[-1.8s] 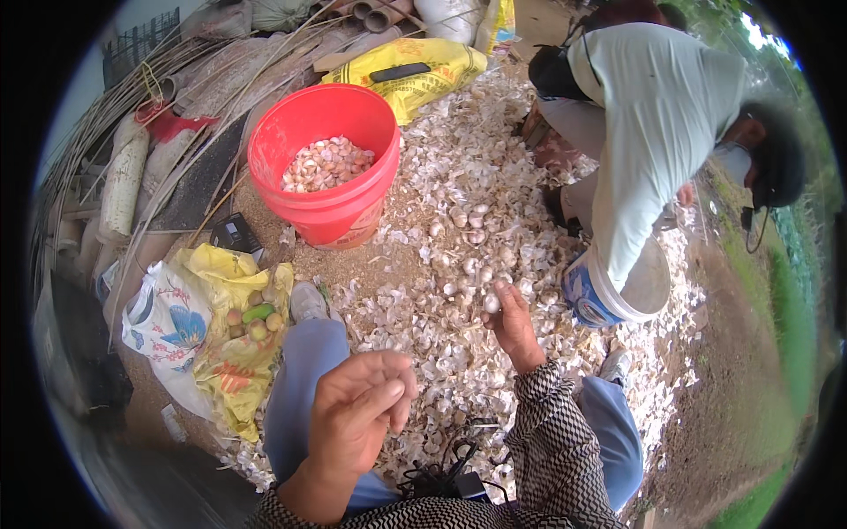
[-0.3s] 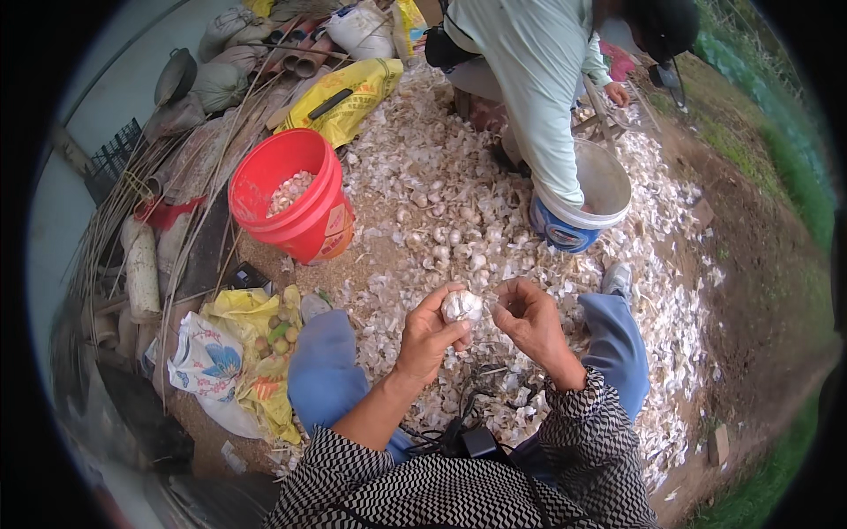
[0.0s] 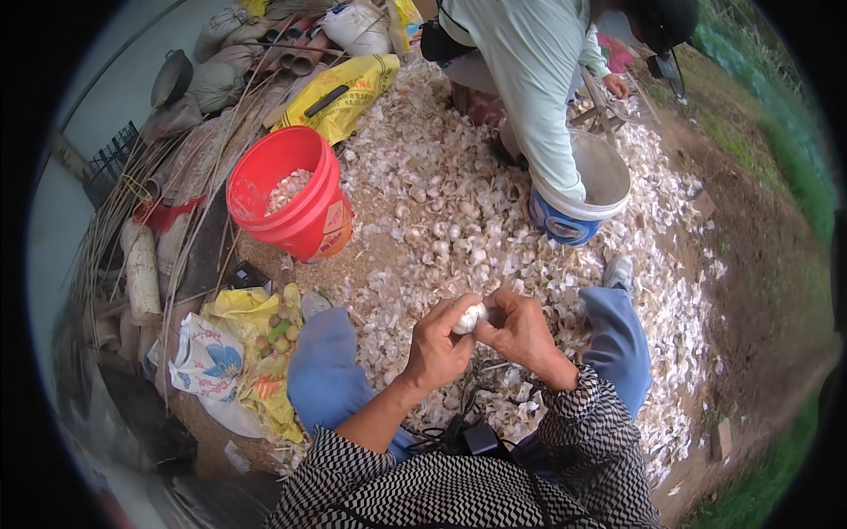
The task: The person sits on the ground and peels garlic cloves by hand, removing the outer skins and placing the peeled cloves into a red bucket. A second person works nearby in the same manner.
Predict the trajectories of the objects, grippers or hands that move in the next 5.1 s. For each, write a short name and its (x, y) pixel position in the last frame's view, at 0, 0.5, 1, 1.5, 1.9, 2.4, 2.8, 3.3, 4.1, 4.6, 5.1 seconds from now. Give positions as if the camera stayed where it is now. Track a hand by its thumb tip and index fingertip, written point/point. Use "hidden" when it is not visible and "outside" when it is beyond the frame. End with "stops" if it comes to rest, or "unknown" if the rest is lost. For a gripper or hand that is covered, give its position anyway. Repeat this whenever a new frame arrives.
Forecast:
white garlic bulb: (470, 317) (468, 324) (469, 319) (468, 299) (468, 305) (471, 315) (471, 310) (470, 316) (474, 303) (473, 312) (462, 318)
left hand: (467, 324)/(474, 290) (472, 341)/(479, 306) (462, 329)/(472, 296) (464, 316)/(464, 273) (455, 317)/(459, 282) (451, 319)/(464, 299) (460, 312)/(467, 292) (449, 310)/(459, 301) (464, 317)/(466, 285) (469, 316)/(469, 295) (459, 318)/(467, 306)
right hand: (476, 323)/(487, 312) (481, 330)/(485, 325) (489, 313)/(490, 317) (470, 323)/(475, 281) (473, 323)/(467, 286) (477, 333)/(465, 298) (478, 325)/(467, 291) (478, 330)/(468, 297) (479, 317)/(474, 288) (465, 327)/(478, 301) (463, 332)/(466, 301)

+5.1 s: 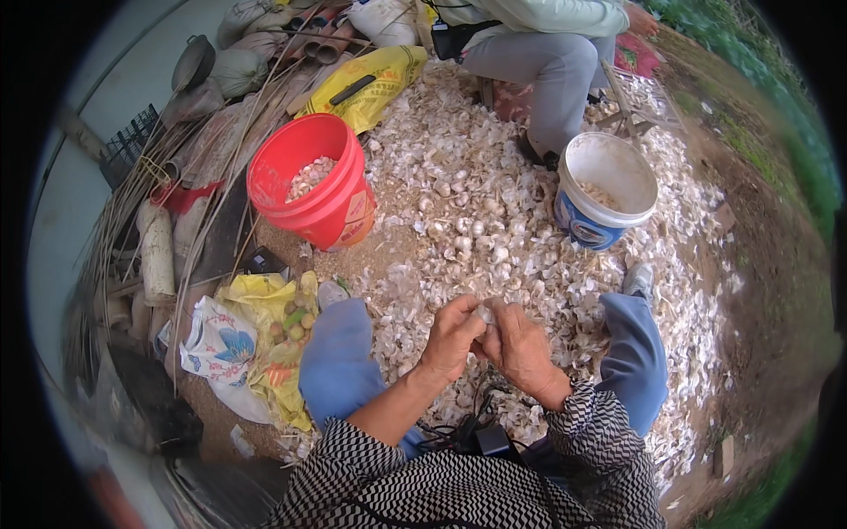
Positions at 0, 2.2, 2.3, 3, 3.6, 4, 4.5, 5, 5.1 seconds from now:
white garlic bulb: (484, 317) (471, 329) (473, 327) (465, 317) (491, 318) (476, 325) (348, 285) (422, 277) (468, 285)
left hand: (482, 317)/(491, 305) (490, 328)/(490, 320) (491, 327)/(490, 319) (477, 302)/(476, 286) (479, 335)/(488, 272) (479, 340)/(480, 282) (346, 282)/(341, 264) (438, 296)/(419, 249) (476, 304)/(465, 257)
right hand: (485, 332)/(490, 300) (491, 316)/(491, 314) (492, 315)/(492, 313) (510, 292)/(507, 293) (484, 325)/(486, 306) (486, 318)/(481, 310) (377, 190)/(372, 198) (443, 279)/(444, 269) (480, 302)/(484, 284)

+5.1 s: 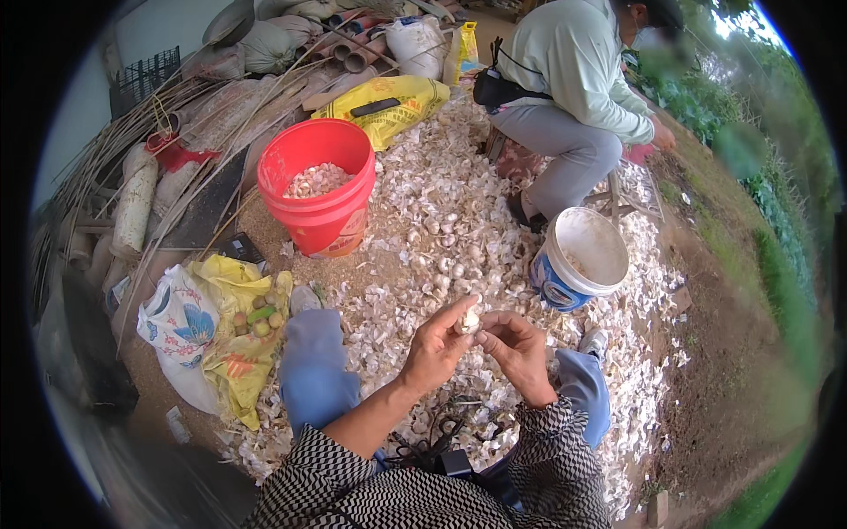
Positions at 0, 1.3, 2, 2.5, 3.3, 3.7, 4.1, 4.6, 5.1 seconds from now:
white garlic bulb: (467, 320) (477, 355) (479, 355) (471, 366) (472, 352) (461, 334) (475, 335) (476, 355) (484, 335)
left hand: (470, 338)/(468, 295) (471, 364)/(483, 336) (478, 363)/(492, 337) (476, 368)/(487, 346) (480, 358)/(483, 337) (469, 337)/(469, 320) (478, 343)/(477, 317) (480, 360)/(485, 332) (468, 337)/(469, 310)
right hand: (476, 336)/(481, 321) (486, 345)/(484, 340) (477, 359)/(473, 347) (475, 361)/(472, 348) (490, 336)/(480, 346) (543, 297)/(528, 299) (495, 327)/(491, 323) (488, 341)/(472, 353) (486, 338)/(482, 335)

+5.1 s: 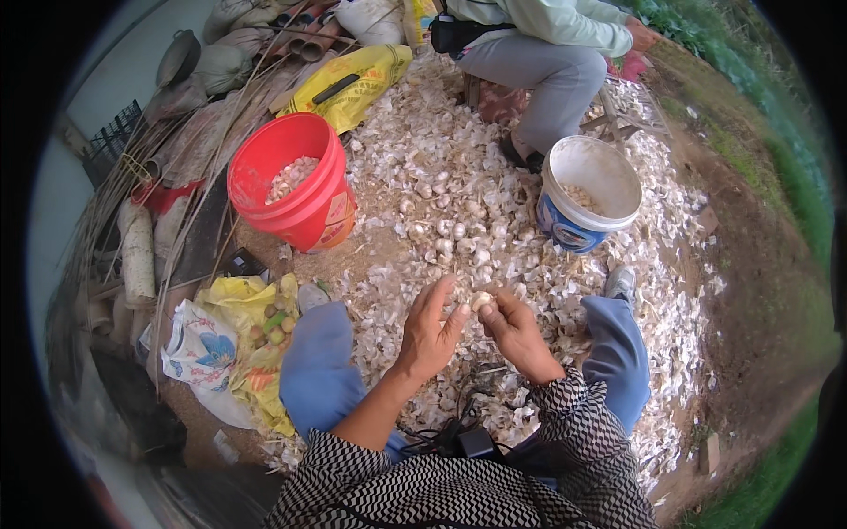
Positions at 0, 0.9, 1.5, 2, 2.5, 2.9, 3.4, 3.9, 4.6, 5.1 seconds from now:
white garlic bulb: (482, 303) (471, 339) (467, 320) (474, 343) (477, 345) (488, 340) (484, 324) (403, 305) hidden hidden
left hand: (461, 308)/(458, 278) (481, 345)/(476, 333) (476, 326)/(477, 299) (488, 351)/(477, 337) (491, 352)/(477, 338) (502, 341)/(482, 334) (489, 326)/(483, 331) (396, 279)/(405, 283) (423, 254)/(423, 252) (442, 239)/(442, 227)
right hand: (483, 306)/(480, 303) (478, 337)/(482, 332) (482, 319)/(478, 315) (478, 337)/(486, 336) (483, 337)/(485, 335) (495, 333)/(498, 333) (492, 320)/(491, 320) (475, 329)/(475, 317) (494, 399)/(495, 386) (532, 385)/(532, 374)

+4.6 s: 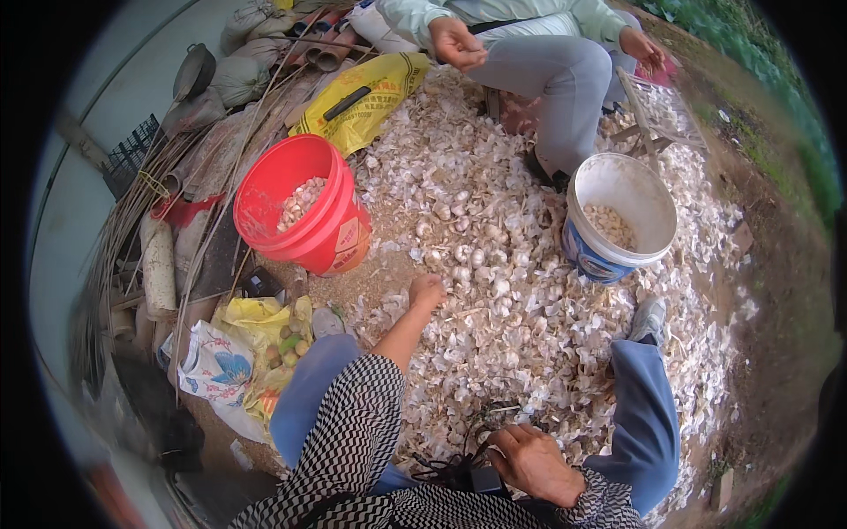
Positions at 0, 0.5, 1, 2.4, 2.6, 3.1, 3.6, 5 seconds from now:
white garlic bulb with stem: hidden (457, 247) (479, 296) hidden (435, 384) (457, 382) (462, 381) (453, 384)
left hand: (440, 283)/(441, 279) (463, 263)/(464, 250) (463, 273)/(496, 282) (454, 368)/(468, 367) (423, 359)/(450, 365) (450, 357)/(469, 366) (459, 366)/(468, 364) (451, 359)/(461, 363)
right hand: (493, 454)/(496, 441) (535, 443)/(536, 433) (527, 408)/(541, 388) (478, 388)/(483, 386) (497, 375)/(502, 374) (469, 393)/(474, 386) (468, 393)/(474, 388) (466, 398)/(468, 391)

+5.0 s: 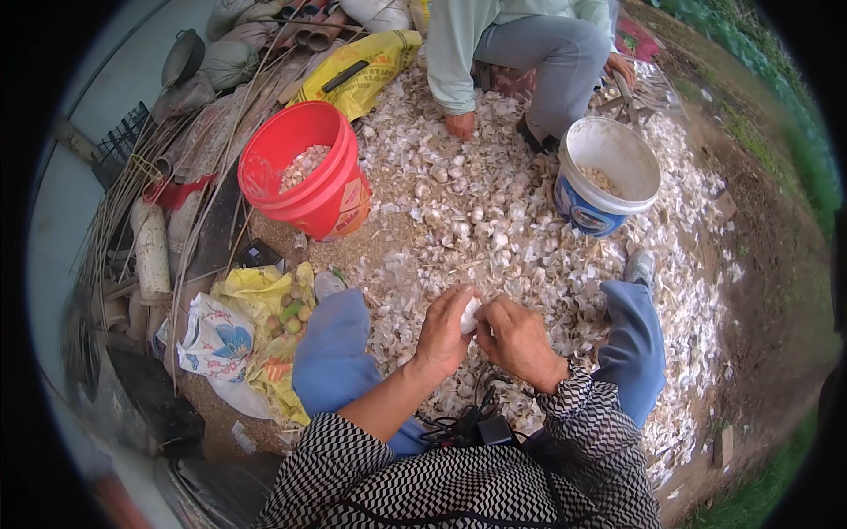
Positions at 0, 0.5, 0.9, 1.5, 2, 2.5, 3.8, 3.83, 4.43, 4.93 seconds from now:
white garlic bulb with stem: (470, 313) (473, 318) (460, 291) (491, 299) (499, 299) (493, 310) (498, 299) (497, 300) (494, 294) (482, 290)
left hand: (466, 289)/(476, 293) (472, 297)/(477, 300) (441, 266)/(463, 276) (473, 286)/(488, 282) (485, 305)/(484, 290) (483, 312)/(482, 309) (480, 300)/(487, 280) (478, 297)/(484, 279) (475, 296)/(487, 291) (476, 287)/(481, 272)
right hand: (483, 327)/(486, 318) (475, 338)/(485, 326) (464, 351)/(469, 335) (484, 317)/(498, 279) (489, 317)/(503, 276) (488, 329)/(496, 289) (497, 316)/(499, 277) (498, 316)/(498, 278) (497, 308)/(499, 282) (498, 312)/(507, 286)

